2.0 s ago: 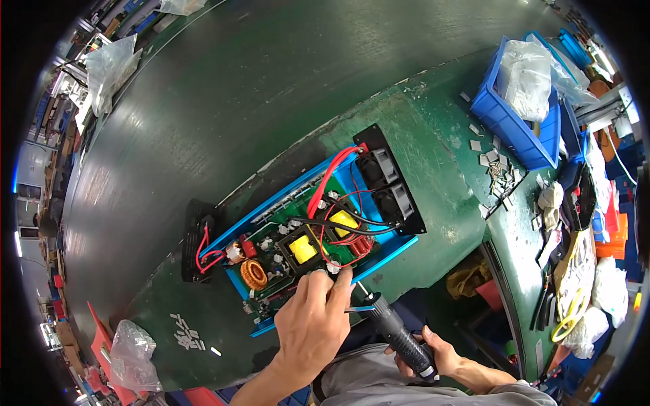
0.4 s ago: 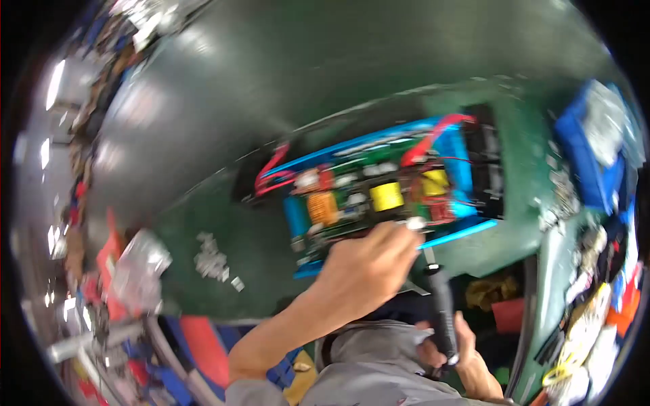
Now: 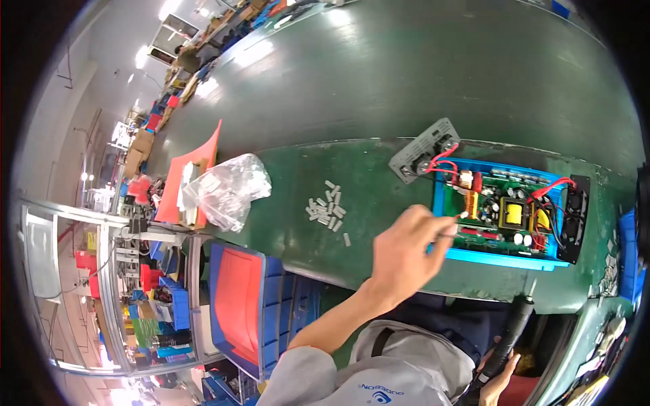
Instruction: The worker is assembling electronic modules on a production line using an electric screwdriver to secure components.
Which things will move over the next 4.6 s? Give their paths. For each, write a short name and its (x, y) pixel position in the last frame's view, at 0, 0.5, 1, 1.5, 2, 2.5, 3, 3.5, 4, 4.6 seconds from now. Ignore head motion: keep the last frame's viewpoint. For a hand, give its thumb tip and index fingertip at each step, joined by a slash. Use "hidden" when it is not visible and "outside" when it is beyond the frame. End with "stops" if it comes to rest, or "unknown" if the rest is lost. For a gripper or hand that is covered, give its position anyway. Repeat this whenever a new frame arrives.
black electric screwdriver: (509, 337) (528, 312) (532, 299) (534, 296) (529, 295) (525, 293) (502, 321) (473, 326) (474, 315) (474, 316)
metal tweezers: (447, 234) (378, 230) stops
left hand: (450, 235)/(451, 225) (348, 196)/(340, 183) (347, 186)/(342, 185) (411, 182)/(407, 180) (462, 243)/(463, 235) (518, 222)/(522, 217) (500, 229)/(495, 224) (488, 240)/(492, 234) (488, 230)/(495, 228) (490, 231)/(495, 229)
right hand: (519, 355)/(499, 340) (526, 338)/(512, 327) (520, 335)/(514, 322) (522, 333)/(515, 319) (515, 332)/(499, 310) (520, 331)/(506, 318) (502, 341)/(487, 335) (479, 349)/(470, 332) (477, 342)/(472, 329) (481, 341)/(469, 326)

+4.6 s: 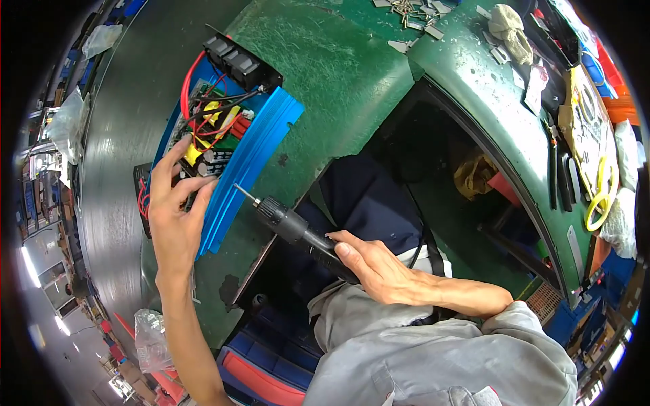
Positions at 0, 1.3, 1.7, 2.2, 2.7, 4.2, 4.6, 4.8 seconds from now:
black electric screwdriver: (305, 236) (339, 239) (345, 239) (347, 243) (365, 221) (346, 223) (305, 246) (296, 253)
left hand: (205, 187)/(204, 180) (225, 191)/(216, 187) (221, 199)/(225, 184) (239, 208)/(230, 188) (252, 198)/(236, 179) (169, 284)/(168, 283) (169, 286)/(169, 290) (159, 286)/(160, 287)
right hand: (337, 245)/(325, 241) (363, 224)/(346, 266) (370, 217)/(343, 262) (367, 227)/(346, 262) (385, 207)/(350, 260) (374, 231)/(354, 234) (340, 258)/(329, 246) (328, 263)/(320, 247)

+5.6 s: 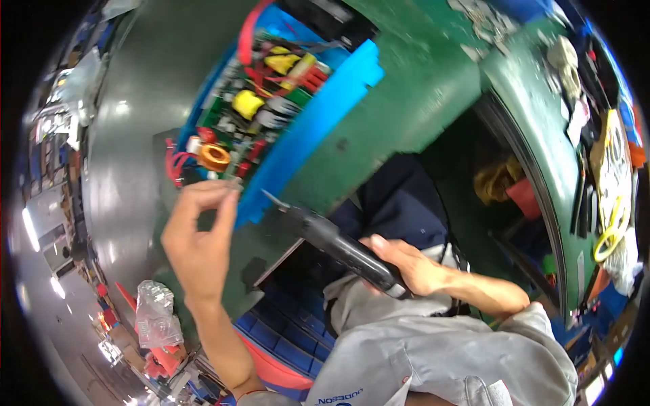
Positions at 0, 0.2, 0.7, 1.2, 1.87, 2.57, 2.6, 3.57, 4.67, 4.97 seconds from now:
black electric screwdriver: (343, 250) (355, 251) (355, 256) (360, 258) (384, 237) (395, 177) (395, 174) (422, 159) (348, 232) (345, 229)
left hand: (228, 196)/(222, 189) (242, 202)/(232, 195) (249, 197)/(243, 192) (246, 216)/(255, 199) (269, 209)/(264, 190) (194, 239)/(192, 241) (193, 238)/(190, 241) (205, 221)/(203, 214) (244, 166)/(243, 159) (244, 168)/(243, 159)
right hand: (373, 235)/(346, 262) (380, 239)/(353, 269) (384, 245)/(354, 272) (391, 242)/(356, 279) (403, 226)/(367, 263) unknown

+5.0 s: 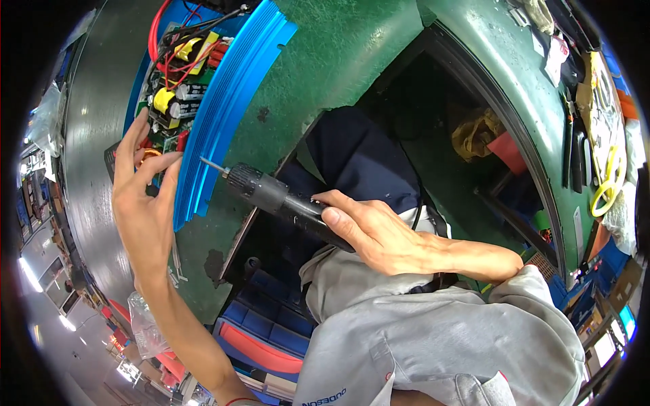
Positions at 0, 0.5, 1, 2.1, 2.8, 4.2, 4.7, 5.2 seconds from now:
blue inverter module with open circuit board: (193, 101) (193, 101) (193, 101) (159, 90) (74, 149) stops
black electric screwdriver: (286, 203) (327, 210) (347, 207) (434, 103) outside hidden hidden hidden
left hand: (172, 161)/(170, 152) (185, 169)/(187, 157) (202, 189)/(190, 162) (200, 135)/(176, 137) (177, 71)/(154, 66) (199, 48)/(194, 59) (193, 48)/(191, 57) (187, 51)/(188, 58)
right hand: (326, 211)/(314, 204) (341, 181)/(306, 241) (355, 178)/(326, 232) (433, 132)/(402, 110) outside unknown

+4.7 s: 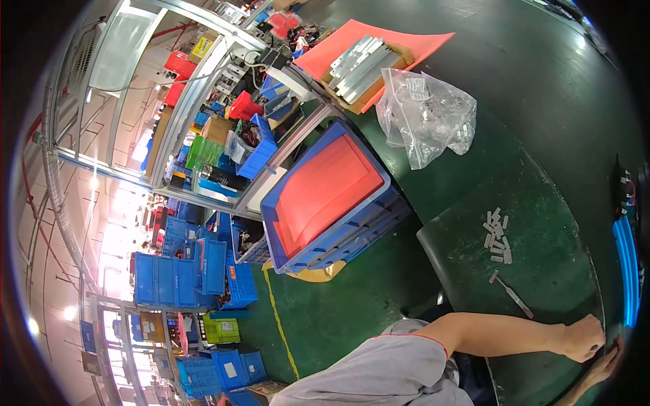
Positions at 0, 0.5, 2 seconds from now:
left hand: (585, 353)/(583, 351) (585, 357)/(582, 356) (587, 329)/(582, 313)

